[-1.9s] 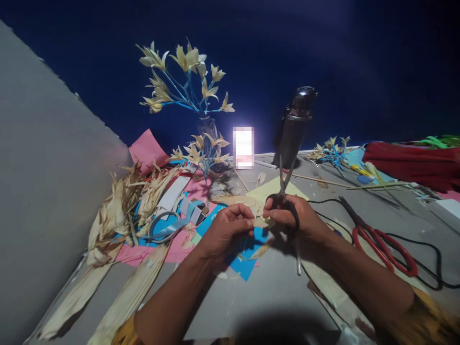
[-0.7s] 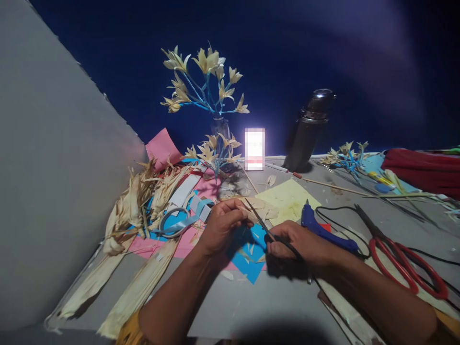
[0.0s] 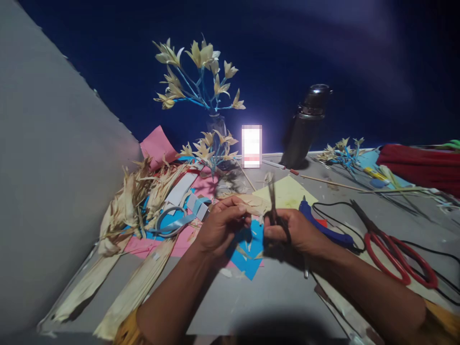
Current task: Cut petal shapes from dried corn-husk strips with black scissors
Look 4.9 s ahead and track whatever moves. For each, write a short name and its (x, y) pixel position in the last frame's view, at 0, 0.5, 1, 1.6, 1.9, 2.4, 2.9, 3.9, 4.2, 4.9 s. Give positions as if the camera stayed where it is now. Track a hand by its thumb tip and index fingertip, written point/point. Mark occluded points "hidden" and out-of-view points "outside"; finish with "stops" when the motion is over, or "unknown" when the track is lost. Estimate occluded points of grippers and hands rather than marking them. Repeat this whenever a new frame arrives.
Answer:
black scissors: (274, 214) (284, 204) (288, 199) (277, 206) (262, 224) (260, 228) stops
small corn-husk petal: (252, 214) (265, 224) (264, 216) (262, 216) (254, 216) stops
left hand: (247, 211)/(243, 211) (264, 222)/(259, 225) (264, 216)/(257, 219) (262, 215)/(255, 218) (252, 209)/(248, 213) stops
right hand: (261, 234)/(268, 234) (267, 227)/(271, 220) (269, 217)/(271, 210) (264, 219)/(267, 227) (257, 236)/(259, 254) (250, 243)/(258, 256) (250, 243)/(260, 257) stops

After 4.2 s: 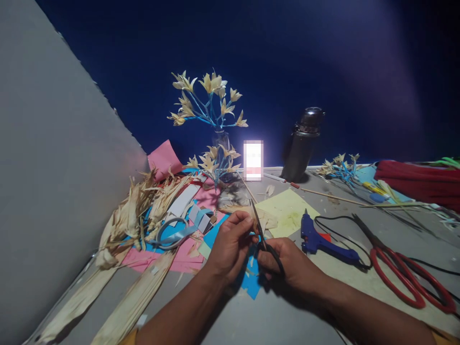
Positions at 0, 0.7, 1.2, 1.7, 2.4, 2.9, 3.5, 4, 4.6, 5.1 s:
black scissors: (263, 241) (263, 241) (263, 241) (263, 240) (285, 218) (282, 221) (284, 221) (289, 218) (284, 218) (264, 234)
small corn-husk petal: (255, 225) (255, 225) (254, 225) (255, 225) (264, 227) (264, 234) (270, 240) (267, 231) (270, 237) (255, 229)
left hand: (254, 219)/(250, 222) (254, 218)/(251, 222) (253, 220)/(247, 222) (253, 220)/(249, 224) (264, 226)/(258, 230) (264, 228)/(257, 234) (265, 231)/(262, 237) (257, 224)/(258, 228) (273, 235)/(270, 235) (256, 223)/(249, 229)
right hand: (253, 258)/(265, 272) (254, 258)/(266, 274) (255, 254)/(266, 275) (255, 254)/(266, 274) (264, 237)/(269, 231) (263, 245)/(270, 235) (268, 251)/(272, 238) (268, 243)/(276, 232) (271, 241)/(270, 240) (264, 244)/(264, 263)

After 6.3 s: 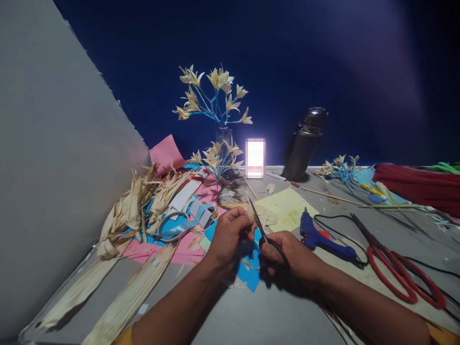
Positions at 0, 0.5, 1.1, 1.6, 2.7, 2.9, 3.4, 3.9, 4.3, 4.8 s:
black scissors: (264, 236) (264, 237) (263, 238) (263, 238) (263, 238) (263, 238) (286, 212) (291, 210) stops
small corn-husk petal: (254, 225) (252, 222) (251, 218) (251, 217) (250, 216) (250, 216) (258, 215) (269, 227) (267, 230) (272, 231)
left hand: (253, 220)/(248, 225) (253, 222)/(248, 227) (252, 223)/(251, 229) (251, 224)/(250, 229) (251, 223)/(250, 228) (251, 222)/(250, 228) (256, 219)/(254, 226) (260, 231)/(266, 223) (272, 232)/(261, 235) (271, 227)/(264, 233)
right hand: (258, 250)/(268, 269) (256, 253)/(270, 271) (256, 255)/(273, 272) (256, 255)/(271, 271) (254, 254)/(269, 270) (255, 256)/(270, 270) (267, 228)/(271, 229) (270, 228)/(275, 224) (268, 234)/(273, 226) (273, 233)/(276, 226)

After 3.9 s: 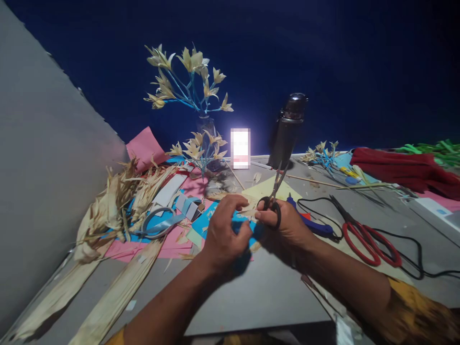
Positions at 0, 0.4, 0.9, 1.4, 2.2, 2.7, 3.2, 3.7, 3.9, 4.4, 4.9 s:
black scissors: (273, 196) (270, 197) (272, 197) (281, 182) (274, 190) (275, 185) (278, 178) (257, 220) (261, 220) (251, 211) (243, 239)
small corn-husk petal: (252, 215) (251, 217) (255, 218) (251, 206) (257, 209) (256, 211) (256, 204) (257, 227) (259, 230) (225, 199) (232, 205)
left hand: (244, 219)/(249, 211) (255, 219)/(245, 223) (254, 214)/(248, 221) (248, 208)/(242, 210) (258, 211)/(252, 216) (257, 212)/(250, 221) (251, 204)/(245, 211) (259, 228)/(251, 237) (259, 237)/(251, 243) (233, 203)/(227, 209) (235, 206)/(228, 212)
right hand: (253, 215)/(259, 211) (252, 221)/(257, 214) (256, 220)/(260, 213) (261, 200)/(265, 197) (255, 213)/(257, 208) (259, 211)/(259, 206) (268, 192)/(263, 205) (251, 258)/(249, 246) (256, 261)/(254, 239) (250, 228)/(245, 228) (246, 242)/(249, 245)

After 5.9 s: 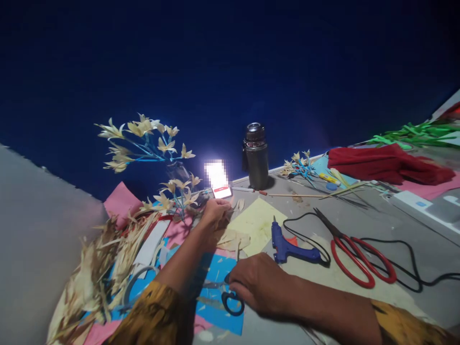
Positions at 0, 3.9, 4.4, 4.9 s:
small corn-husk strip: hidden (243, 256) (229, 258) (223, 281)
right hand: (232, 292)/(238, 294) (245, 252)/(242, 255) (229, 263)/(234, 262) unknown

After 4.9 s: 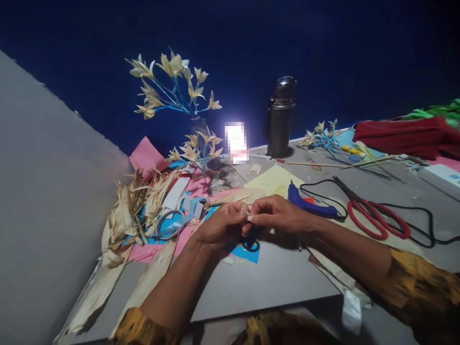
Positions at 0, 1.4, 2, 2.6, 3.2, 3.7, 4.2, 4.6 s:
black scissors: (248, 241) (248, 241) (248, 241) (241, 236) (243, 223) (239, 205) (241, 211) (253, 193)
small corn-husk strip: (249, 214) (252, 213) (257, 218) (226, 197) (225, 196) (221, 191) (229, 195) (242, 202)
left hand: (248, 209)/(246, 219) (254, 213)/(253, 219) (257, 214)/(252, 221) (223, 190)/(219, 196) (223, 195)/(219, 197) (216, 191)/(213, 196) (230, 195)/(225, 199) (236, 201)/(233, 205)

